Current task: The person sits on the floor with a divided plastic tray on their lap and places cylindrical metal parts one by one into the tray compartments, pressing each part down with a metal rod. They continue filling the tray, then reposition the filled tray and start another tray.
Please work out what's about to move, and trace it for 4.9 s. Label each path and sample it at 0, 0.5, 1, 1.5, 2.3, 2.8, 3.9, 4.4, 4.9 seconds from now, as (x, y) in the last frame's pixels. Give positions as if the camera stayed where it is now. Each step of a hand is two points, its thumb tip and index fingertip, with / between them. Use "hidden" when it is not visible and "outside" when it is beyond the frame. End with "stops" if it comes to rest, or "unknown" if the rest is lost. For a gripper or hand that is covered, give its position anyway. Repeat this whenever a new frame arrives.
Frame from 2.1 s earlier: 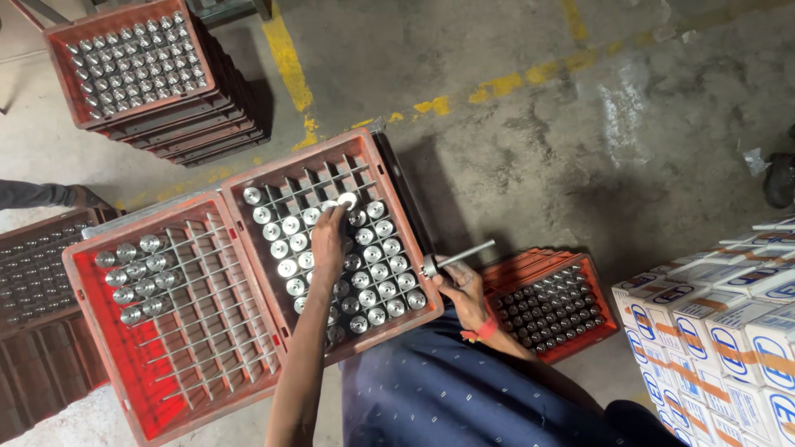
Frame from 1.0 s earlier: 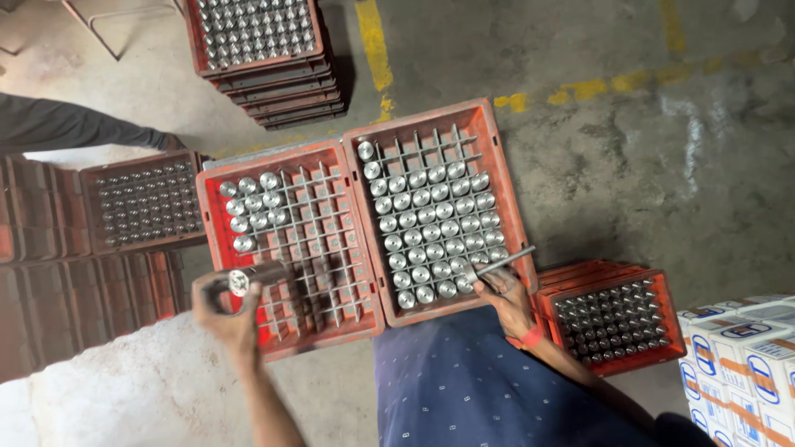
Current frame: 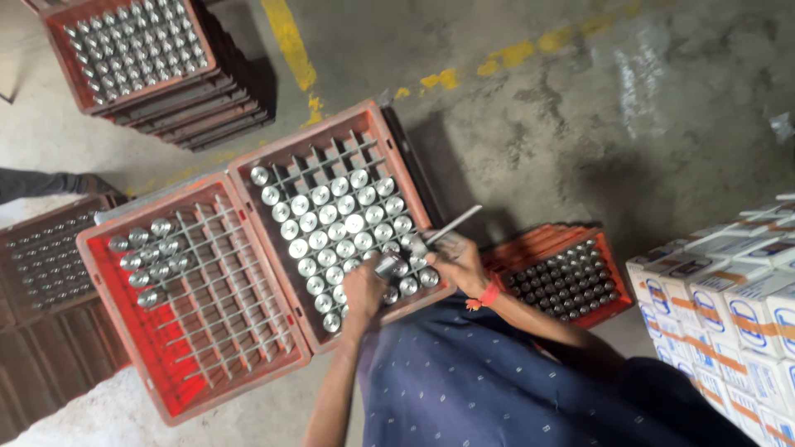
metal pin gauge with rod handle: (437, 235) (475, 226) (468, 245) (448, 258) (424, 267) (463, 228) (467, 247) (420, 259) (393, 280)
steel cylinder part: (386, 264) (376, 169) stops
steel cylinder part: (148, 298) (148, 298) (154, 294) (125, 328) (391, 291) (392, 263) (292, 184) stops
steel cylinder part: (178, 262) (178, 262) (178, 262) (178, 262) (178, 262) (178, 262) (188, 257) (184, 331) (364, 318)
left hand: (384, 273)/(380, 253) (360, 195)/(360, 170) (182, 283)/(139, 283) (170, 315)/(139, 315) (408, 298)/(395, 285) (387, 276)/(387, 256) (216, 245)/(185, 242) (241, 297)/(230, 294) (390, 316)/(377, 304)
right hand: (428, 258)/(426, 233) (457, 246)/(460, 225) (453, 260)/(452, 246) (433, 279)/(434, 258) (418, 296)/(410, 271) (451, 253)/(449, 230) (454, 261)/(457, 256) (408, 280)/(406, 261) (391, 313)/(379, 285)

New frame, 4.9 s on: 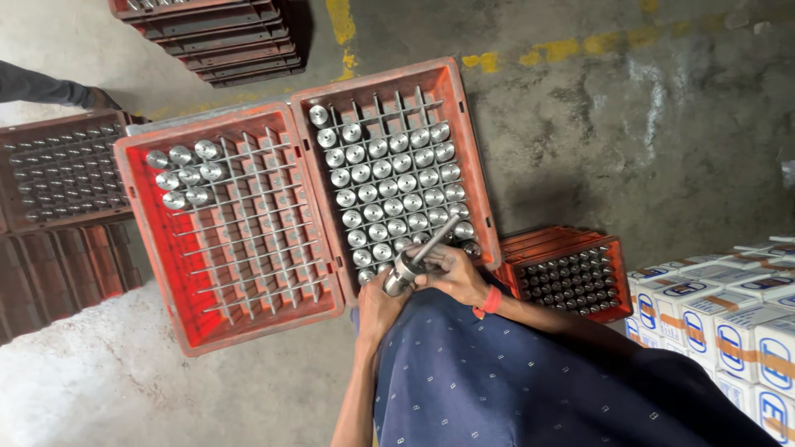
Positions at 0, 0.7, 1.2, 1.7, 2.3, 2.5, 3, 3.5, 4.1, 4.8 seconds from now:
metal pin gauge with rod handle: (425, 250) (514, 205) (500, 232) (477, 237) (419, 227) (427, 237) (479, 197) (482, 223) (481, 235) (427, 233)
steel cylinder part: (397, 281) (339, 136) (342, 107) stops
steel cylinder part: (196, 195) (196, 195) (196, 195) (198, 197) (380, 264) (401, 264) (381, 203) (372, 124) stops
steel cylinder part: (174, 200) (174, 200) (174, 200) (174, 200) (174, 200) (174, 200) (174, 200) (174, 200) (178, 196) (390, 271)
left hand: (413, 286)/(400, 273) (336, 158)/(314, 126) (257, 165)/(243, 156) (216, 197)/(186, 190) (391, 265)/(379, 256) (405, 268)/(392, 251) (383, 215)/(365, 194) (331, 149)/(327, 134) (201, 189)/(172, 187) (405, 269)/(389, 260)
right hand: (418, 281)/(409, 253) (495, 222)/(498, 200) (482, 251)/(483, 228) (461, 256)/(463, 235) (408, 258)/(403, 230) (418, 266)/(414, 236) (460, 218)/(462, 195) (467, 241)/(470, 219) (467, 250)/(470, 231) (416, 262)/(410, 236)

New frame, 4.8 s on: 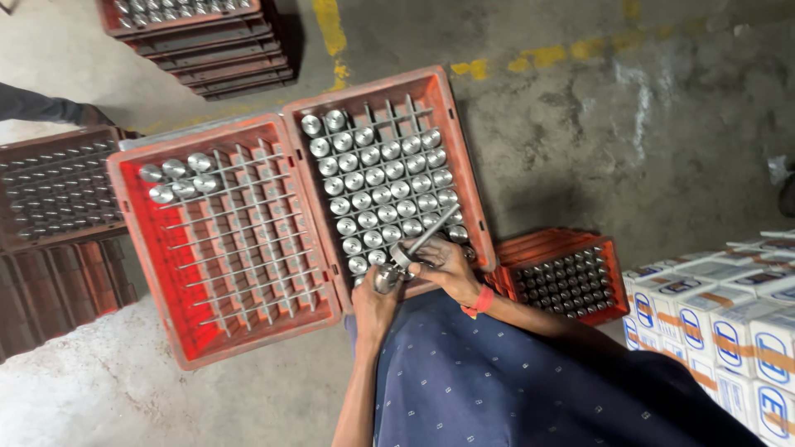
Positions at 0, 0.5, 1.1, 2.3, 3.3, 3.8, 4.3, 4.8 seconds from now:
metal pin gauge with rod handle: (421, 240) (441, 246) (503, 216) (459, 245) (487, 202) (493, 221) (505, 241) (490, 249)
steel cylinder part: (385, 279) (422, 269) (343, 123) (358, 113) stops
steel cylinder part: (205, 183) (205, 183) (205, 183) (239, 243) (398, 222) (385, 129) stops
steel cylinder part: (199, 161) (199, 161) (199, 161) (199, 161) (199, 161) (199, 161) (202, 160) (203, 213)
left hand: (401, 277)/(384, 268) (427, 279)/(412, 262) (330, 136)/(322, 109) (272, 227)/(269, 230) (407, 234)/(379, 217) (352, 148)/(347, 135) (221, 161)/(180, 148) (206, 256)/(197, 202)
right hand: (411, 269)/(405, 244) (436, 271)/(429, 243) (485, 230)/(487, 212) (446, 264)/(445, 244) (471, 221)/(468, 202) (477, 237)/(475, 222) (490, 254)/(488, 240) (475, 261)/(471, 249)

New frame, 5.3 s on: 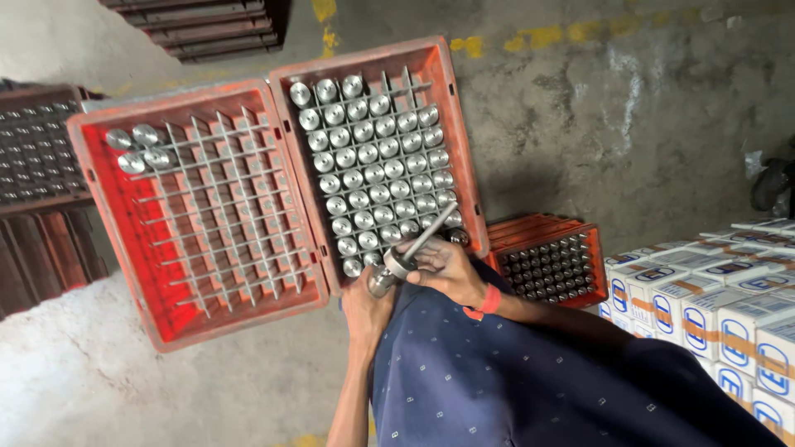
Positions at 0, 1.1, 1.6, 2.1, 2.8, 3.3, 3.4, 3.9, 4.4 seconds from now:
metal pin gauge with rod handle: (417, 245) (509, 215) (491, 228) (466, 238) (430, 250) (498, 204) (535, 190) (504, 212) (492, 230)
steel cylinder part: (383, 279) (375, 78) stops
steel cylinder part: (158, 158) (158, 158) (158, 158) (136, 188) (409, 271) (407, 223) (387, 177) (403, 97) (403, 97)
left hand: (391, 282)/(380, 278) (316, 119)/(316, 97) (174, 167)/(132, 158) (154, 199)/(113, 189) (416, 280)/(407, 267) (400, 236)/(385, 224) (379, 190)/(354, 176) (336, 132)/(334, 102) (157, 165)/(105, 154)
right hand: (410, 278)/(401, 248) (487, 230)/(494, 207) (473, 243)/(474, 225) (449, 254)/(452, 233) (425, 280)/(414, 253) (477, 223)/(483, 197) (510, 208)/(521, 182) (484, 227)/(488, 207) (477, 247)/(478, 229)

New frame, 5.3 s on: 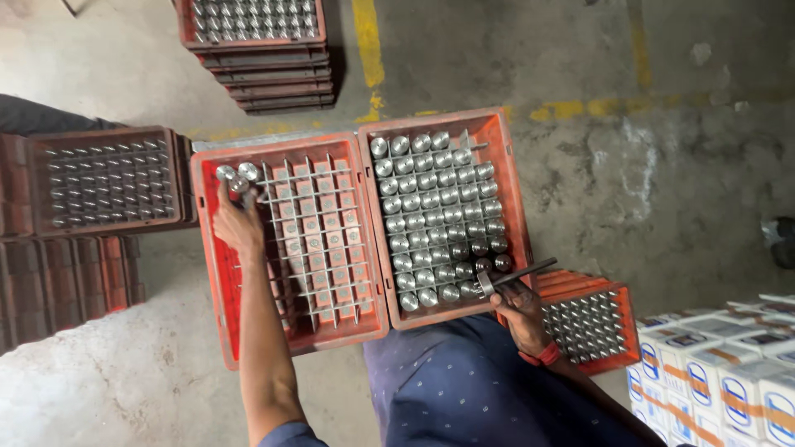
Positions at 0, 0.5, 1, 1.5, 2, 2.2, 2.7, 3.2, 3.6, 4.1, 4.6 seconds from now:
metal pin gauge with rod handle: (507, 278) (484, 284) (489, 289) (543, 246) (560, 251) (552, 250) (525, 255) (504, 278) (454, 266) (471, 282) (545, 234)
steel cylinder part: (237, 185) (300, 272) (472, 310) (481, 258) (483, 152) stops
steel cylinder part: (248, 171) (248, 171) (248, 171) (248, 171) (248, 171) (248, 171) (248, 171) (240, 189) (400, 280) (452, 301) (428, 174)
left hand: (254, 190)/(219, 178) (334, 261)/(318, 265) (468, 324)/(458, 307) (469, 275)/(443, 258) (436, 176)/(429, 158) (405, 189)/(398, 179) (251, 184)/(217, 163) (251, 200)/(224, 186) (413, 280)/(398, 276) (451, 312)/(442, 294) (426, 184)/(404, 165)
right hand: (493, 296)/(494, 285) (469, 302)/(467, 283) (485, 318)/(473, 289) (532, 267)/(527, 244) (545, 264)/(544, 248) (539, 263)/(535, 247) (508, 266)/(506, 253) (486, 290)/(485, 272) (443, 293)/(440, 267) (461, 310)/(454, 285) (526, 245)/(530, 227)

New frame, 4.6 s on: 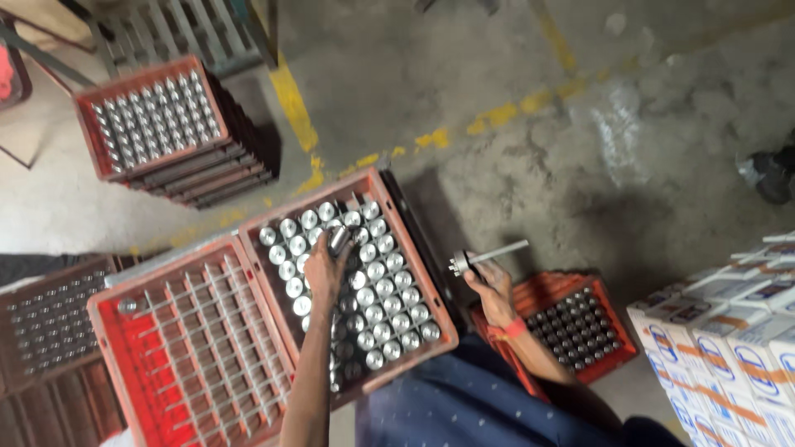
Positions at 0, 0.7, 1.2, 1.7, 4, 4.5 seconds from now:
metal pin gauge with rod handle: (481, 257) (510, 297) (488, 311) (473, 305) hidden hidden
steel cylinder part: (339, 238) (352, 198) (352, 198) (352, 198) hidden hidden
steel cylinder part: (128, 305) (128, 305) (129, 306) (105, 323) hidden hidden
left hand: (352, 241)/(328, 229) (176, 298)/(130, 289) (177, 290)/(143, 285) (166, 300)/(133, 298) unknown
right hand: (464, 275)/(467, 254) (492, 309)/(492, 291) (472, 318)/(476, 317) (461, 323)/(462, 311) unknown

